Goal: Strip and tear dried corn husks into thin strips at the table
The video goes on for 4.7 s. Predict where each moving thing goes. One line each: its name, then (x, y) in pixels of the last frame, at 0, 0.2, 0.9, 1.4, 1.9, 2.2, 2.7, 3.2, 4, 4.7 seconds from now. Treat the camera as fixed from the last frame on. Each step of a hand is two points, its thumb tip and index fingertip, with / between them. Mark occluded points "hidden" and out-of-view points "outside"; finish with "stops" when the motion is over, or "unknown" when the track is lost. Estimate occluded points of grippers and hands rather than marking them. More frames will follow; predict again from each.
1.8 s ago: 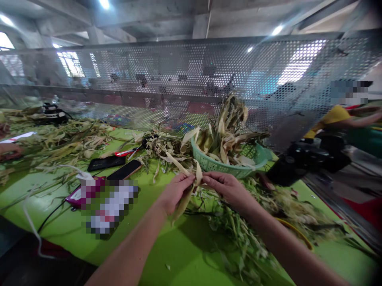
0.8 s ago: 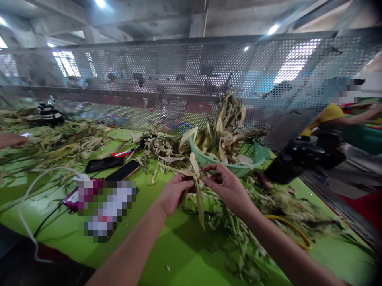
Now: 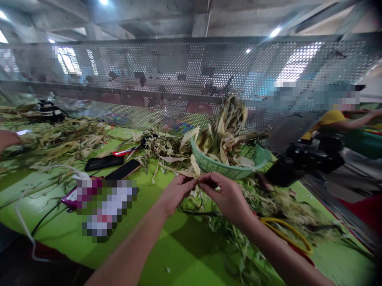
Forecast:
left hand: (200, 181)/(197, 183) (198, 179)/(192, 185) (202, 184)/(203, 183) (202, 181)/(202, 183) (201, 182)/(203, 183) (203, 183)/(204, 183) (205, 185)/(209, 183) (198, 180)/(199, 178) (194, 176)/(194, 183) (192, 174)/(192, 178)
right hand: (202, 184)/(199, 184) (201, 184)/(200, 184) (201, 181)/(202, 181) (202, 181)/(201, 183) (203, 180)/(197, 175) (204, 180)/(198, 177) (204, 180)/(205, 181) (204, 176)/(203, 176) (204, 178)/(204, 178) (195, 187)/(198, 192)

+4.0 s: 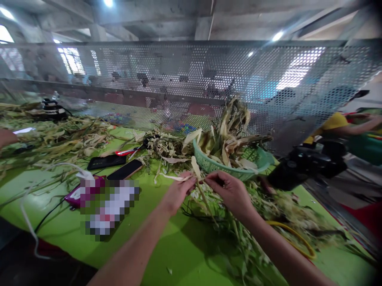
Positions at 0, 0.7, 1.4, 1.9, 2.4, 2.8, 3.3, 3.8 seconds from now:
left hand: (198, 177)/(198, 184) (196, 175)/(196, 179) (196, 179)/(199, 181) (197, 178)/(197, 182) (197, 176)/(198, 180) (202, 185)/(201, 182) stops
right hand: (207, 179)/(207, 180) (198, 188)/(201, 193) (210, 177)/(209, 180) (200, 184)/(204, 189) (202, 184)/(204, 187) (205, 182)/(206, 185) (205, 185)/(208, 189) (204, 186)/(206, 188)

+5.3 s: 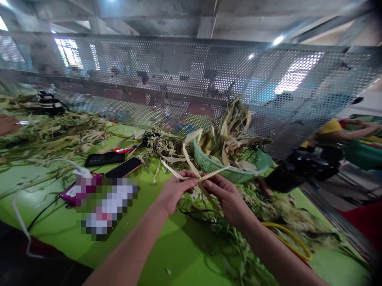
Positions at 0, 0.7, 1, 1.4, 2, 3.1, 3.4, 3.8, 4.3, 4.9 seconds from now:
dried corn husk strips: (199, 180) (202, 183) (200, 181) (202, 181) (203, 186) (204, 182) (202, 180) (201, 175) (199, 177) (182, 162)
left hand: (201, 181)/(197, 180) (204, 186)/(198, 181) (202, 184)/(197, 178) (205, 187)/(202, 183) (206, 192)/(205, 190) (205, 184)/(204, 187) (201, 183)/(201, 180) (200, 181)/(196, 175) (200, 179)/(196, 177) (182, 166)/(180, 161)
right hand: (206, 182)/(203, 181) (209, 180)/(208, 183) (205, 183)/(204, 182) (209, 180)/(209, 180) (206, 183)/(207, 181) (212, 175)/(211, 173) (209, 181)/(206, 180) (213, 180)/(212, 178) (204, 187)/(200, 183) (201, 209)/(197, 208)

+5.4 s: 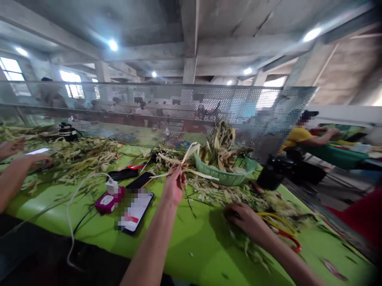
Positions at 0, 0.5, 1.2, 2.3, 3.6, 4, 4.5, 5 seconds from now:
dried corn husk strips: (181, 167) (196, 177) (209, 209) (220, 221) (219, 226) (215, 219) (213, 218) (220, 221)
left hand: (182, 167)/(180, 164) (198, 182)/(194, 174) (211, 216)/(204, 207) (222, 225)/(216, 219) (224, 232)/(224, 233) (215, 217)/(214, 215) (212, 216)/(208, 216) (219, 222)/(214, 217)
right hand: (231, 216)/(224, 213) (236, 254)/(226, 233) (220, 219)/(218, 212) (227, 220)/(223, 220) (224, 222)/(223, 224) (231, 222)/(227, 219) (215, 226)/(215, 232) (224, 221)/(220, 219)

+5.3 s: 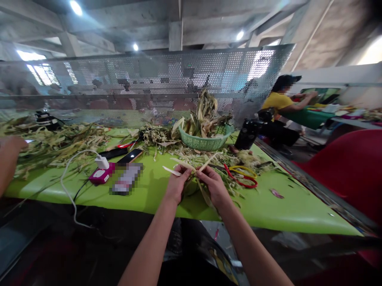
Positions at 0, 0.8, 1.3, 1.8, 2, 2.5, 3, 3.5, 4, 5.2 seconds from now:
left hand: (191, 170)/(190, 170) (187, 168)/(186, 171) (196, 173)/(194, 175) (194, 172)/(193, 171) (195, 172)/(196, 171) (190, 169)/(190, 171) (193, 171)/(192, 172) (191, 169)/(189, 170) (196, 173)/(193, 178) (189, 168)/(187, 173)
right hand: (197, 172)/(197, 171) (191, 177)/(192, 177) (200, 172)/(200, 172) (197, 173)/(197, 175) (200, 170)/(198, 172) (198, 173)/(196, 173) (197, 175)/(198, 174) (199, 172)/(200, 175) (200, 172)/(200, 172) (192, 177)/(195, 175)

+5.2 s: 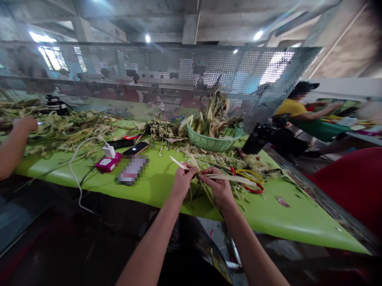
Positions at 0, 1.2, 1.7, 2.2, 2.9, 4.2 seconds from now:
dried corn husk strips: (198, 173) (197, 168) (199, 168) (189, 159) (203, 151) (201, 153)
left hand: (198, 166)/(194, 171) (197, 166)/(196, 168) (198, 166)/(198, 172) (189, 158)/(189, 159) (206, 150)/(205, 153) (208, 165)/(207, 166)
right hand: (201, 175)/(203, 174) (204, 174)/(202, 174) (201, 178)/(202, 177) (208, 179)/(204, 180) (223, 158)/(220, 157) (202, 152)/(203, 154)

